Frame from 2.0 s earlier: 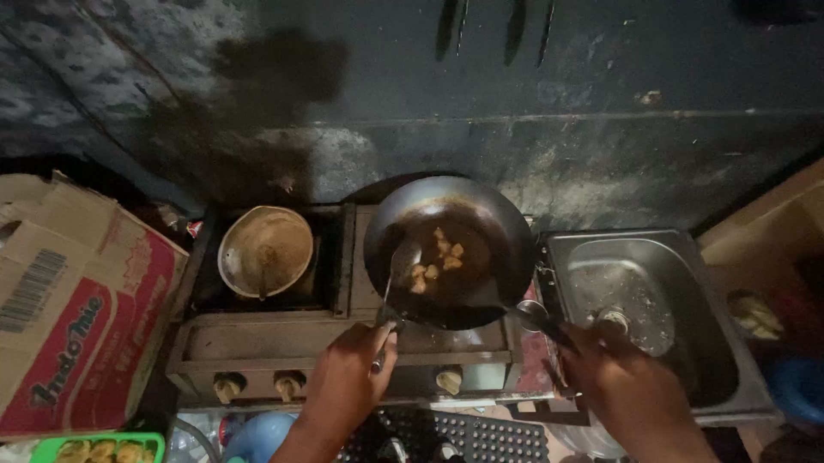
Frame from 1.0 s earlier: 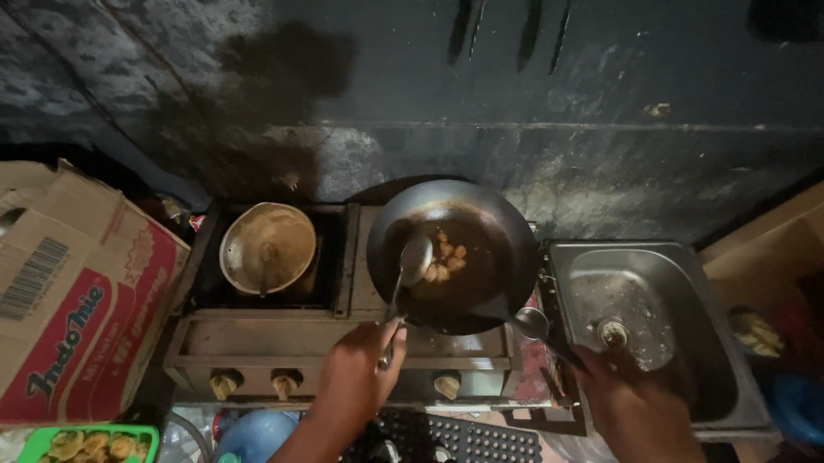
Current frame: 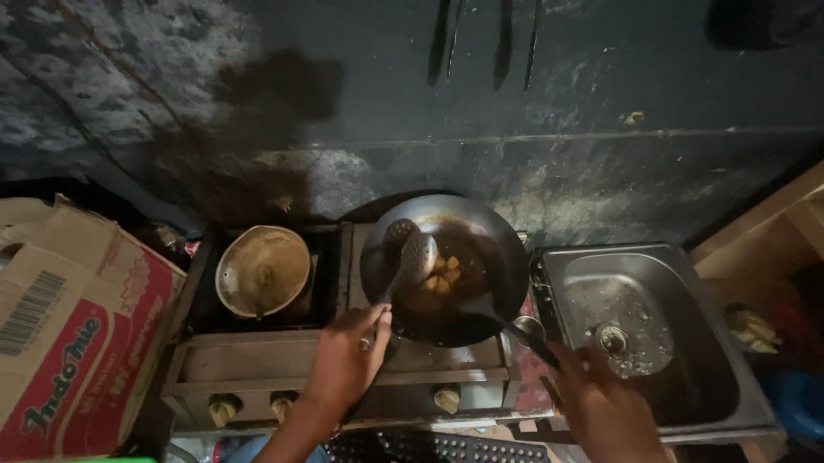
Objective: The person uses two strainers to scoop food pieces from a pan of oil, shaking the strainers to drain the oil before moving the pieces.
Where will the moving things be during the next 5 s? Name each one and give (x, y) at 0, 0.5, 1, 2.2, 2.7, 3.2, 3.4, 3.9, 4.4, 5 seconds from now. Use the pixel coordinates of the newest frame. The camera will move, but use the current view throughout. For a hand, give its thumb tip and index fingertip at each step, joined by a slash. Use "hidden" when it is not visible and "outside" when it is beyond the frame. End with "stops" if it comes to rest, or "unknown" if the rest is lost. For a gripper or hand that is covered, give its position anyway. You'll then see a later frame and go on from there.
round metal skimmer: (403, 277) (412, 254) (398, 254) (388, 267) stops
slotted spatula with black handle: (512, 329) (515, 334) (510, 331) (532, 342) (528, 338) (521, 328) (518, 323) (524, 330) stops
left hand: (388, 319)/(386, 307) (402, 296)/(402, 279) (381, 304)/(382, 289) (379, 320)/(378, 305) stops
right hand: (561, 384)/(555, 342) (546, 381)/(553, 348) (548, 377)/(547, 341) (576, 381)/(581, 350) (569, 377)/(574, 346) (554, 366)/(558, 333) (550, 360)/(560, 336) (561, 371)/(570, 340) (570, 375)/(582, 344) (563, 368)/(570, 345)

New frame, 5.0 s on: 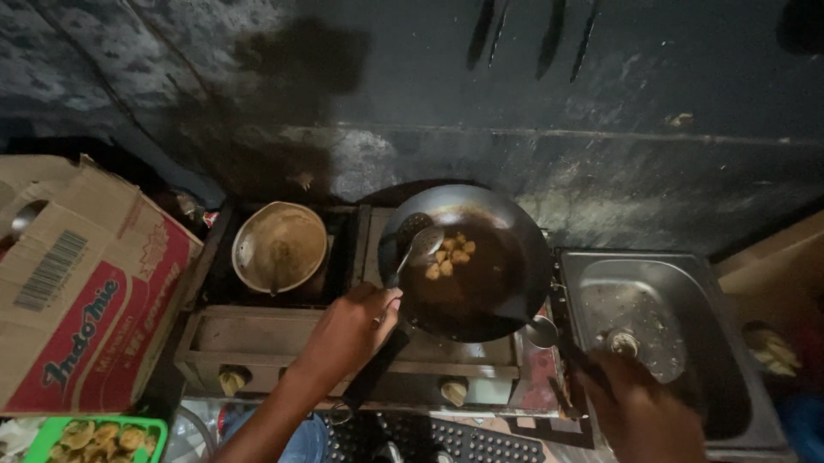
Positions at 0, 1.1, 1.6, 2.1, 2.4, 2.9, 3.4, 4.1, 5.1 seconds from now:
round metal skimmer: (409, 258) (405, 265) (399, 267) (397, 268) (398, 271) (397, 263) (410, 274) (401, 267) (410, 275)
slotted spatula with black handle: (548, 338) (534, 313) (533, 322) (534, 331) (544, 333) (548, 332) (553, 310) (542, 285) (537, 314)
batch of golden fried food pieces: (451, 256) (451, 256) (451, 256) (451, 256) (451, 256) (451, 256) (451, 256) (442, 271) (453, 270)
right hand: (586, 377)/(595, 354) (566, 344)/(572, 323) (569, 366)/(572, 334) (559, 365)/(569, 342) (576, 368)/(588, 347) (581, 369)/(594, 346) (575, 340)/(588, 327) (572, 319)/(582, 297) (568, 356)/(575, 329)

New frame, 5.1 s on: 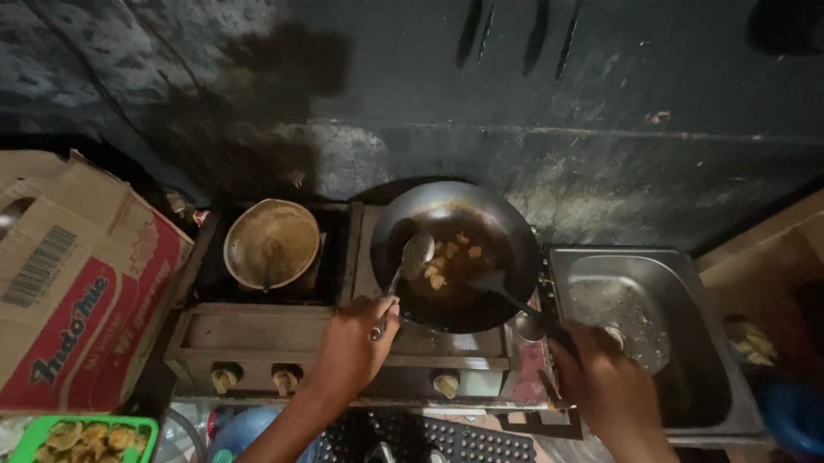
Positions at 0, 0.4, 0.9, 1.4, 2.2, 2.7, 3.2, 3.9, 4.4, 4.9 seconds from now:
slotted spatula with black handle: (528, 310) (525, 312) (540, 303) (548, 281) (526, 281) (535, 315) (531, 309) (540, 337) (529, 330) (521, 327)
right hand: (559, 350)/(565, 323) (552, 350)/(559, 323) (568, 340)/(578, 324) (584, 312)/(589, 307) (554, 307)/(557, 288) (570, 345)/(571, 325) (569, 344)/(571, 317) (575, 366)/(580, 340) (562, 359)/(568, 339) (550, 358)/(553, 331)

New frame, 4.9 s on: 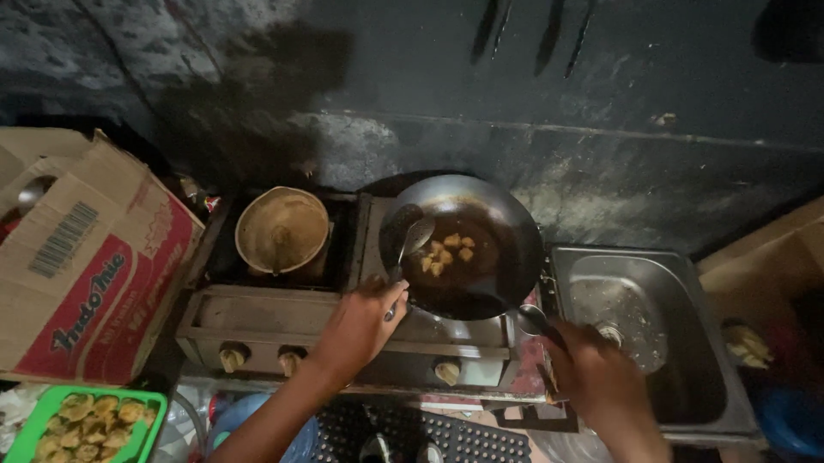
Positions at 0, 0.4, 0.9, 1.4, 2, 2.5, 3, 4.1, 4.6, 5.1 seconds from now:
round metal skimmer: (404, 255) (406, 260) (405, 254) (403, 250) (410, 253) (411, 259) (411, 252) (403, 287) (402, 280) (403, 274)
slotted spatula with black handle: (523, 314) (542, 324) (537, 320) (530, 327) (511, 310) (520, 307) (528, 302) (538, 252) (544, 257) (509, 292)
left hand: (403, 304)/(405, 285) (405, 308)/(404, 289) (405, 300)/(405, 281) (404, 294)/(404, 277) (409, 300)/(410, 282) (412, 307)/(413, 290) (410, 302)/(410, 287) (401, 314)/(395, 298) (404, 286)/(397, 279) (399, 281)/(389, 262)
right hand: (551, 343)/(554, 318) (569, 356)/(575, 335) (567, 353)/(571, 328) (562, 364)/(567, 336) (541, 341)/(542, 319) (550, 341)/(553, 318) (557, 332)/(559, 309) (595, 270)/(591, 274) (583, 278)/(589, 277) (549, 307)/(549, 309)

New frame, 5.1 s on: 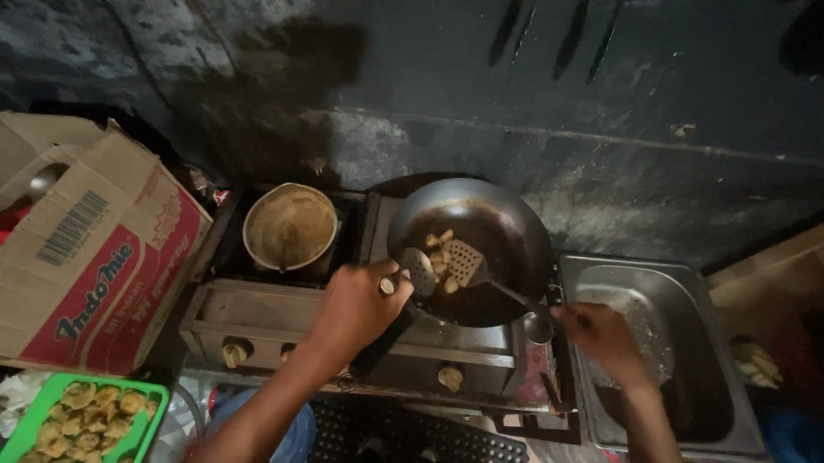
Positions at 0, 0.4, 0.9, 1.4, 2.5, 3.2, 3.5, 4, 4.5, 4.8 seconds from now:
round metal skimmer: (409, 275) (406, 273) (404, 280) (401, 277) (395, 264) (397, 253) (397, 261) stops
slotted spatula with black handle: (515, 296) (517, 291) (498, 287) (546, 300) (533, 253) (515, 262) (544, 273) (513, 299) (499, 316) (499, 320)
batch of golden fried food pieces: (440, 258) (439, 255) (437, 262) (428, 252) (421, 244) (426, 252) (426, 254) (430, 256) (424, 264) (424, 260)
left hand: (405, 282)/(396, 263) (404, 278)/(394, 274) (404, 301)/(388, 285) (395, 315)/(394, 299) (386, 305)/(383, 289) (387, 291)/(385, 276) (392, 300)/(390, 285) (395, 299)/(392, 284) (385, 297)/(384, 286) (378, 296)/(377, 286)
right hand: (555, 312)/(554, 315) (568, 304)/(567, 324) (550, 317)/(555, 303) (597, 328)/(598, 321) (571, 285)/(577, 266) (572, 300)/(568, 275) (594, 302)/(598, 285) (547, 337)/(552, 322) (537, 354)/(532, 337) (545, 352)/(537, 340)

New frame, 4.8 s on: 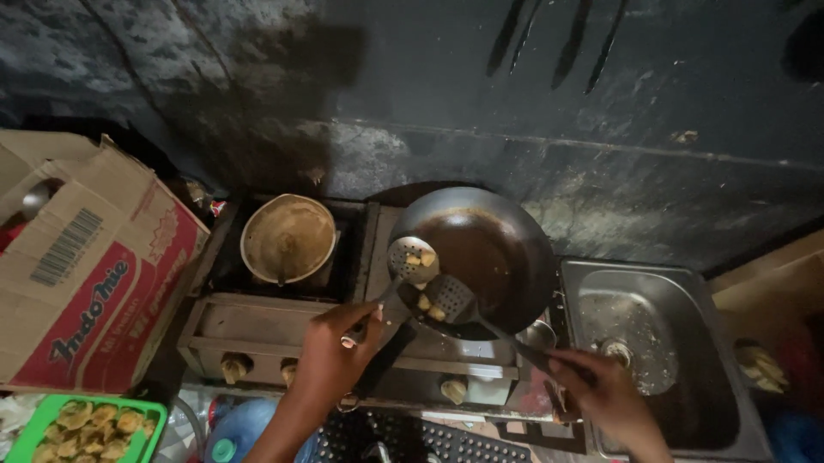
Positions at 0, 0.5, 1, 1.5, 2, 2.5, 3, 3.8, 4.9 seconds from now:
round metal skimmer: (398, 280) (397, 278) (401, 279) (425, 277) (418, 241) (402, 244) (401, 248) (410, 278) (433, 285)
slotted spatula with black handle: (502, 334) (500, 328) (534, 315) (513, 291) (503, 299) (519, 342) (513, 336) (549, 322) (576, 350)
batch of golden fried food pieces: (425, 274) (421, 266) (426, 267) (443, 276) (449, 272) stops
left hand: (378, 316)/(376, 304) (369, 329)/(369, 309) (379, 335)/(379, 318) (413, 339)/(419, 316) (400, 296)/(405, 276) (386, 288)/(395, 267) (392, 302)/(389, 274) (402, 335)/(396, 299) (434, 338)/(422, 321)
right hand: (549, 368)/(541, 354) (551, 356)/(543, 354) (605, 375)/(603, 353) (573, 362)/(572, 332) (544, 363)/(536, 333) (574, 406)/(583, 371) (560, 424)/(558, 368) (595, 375)/(596, 344) (622, 388)/(622, 359)

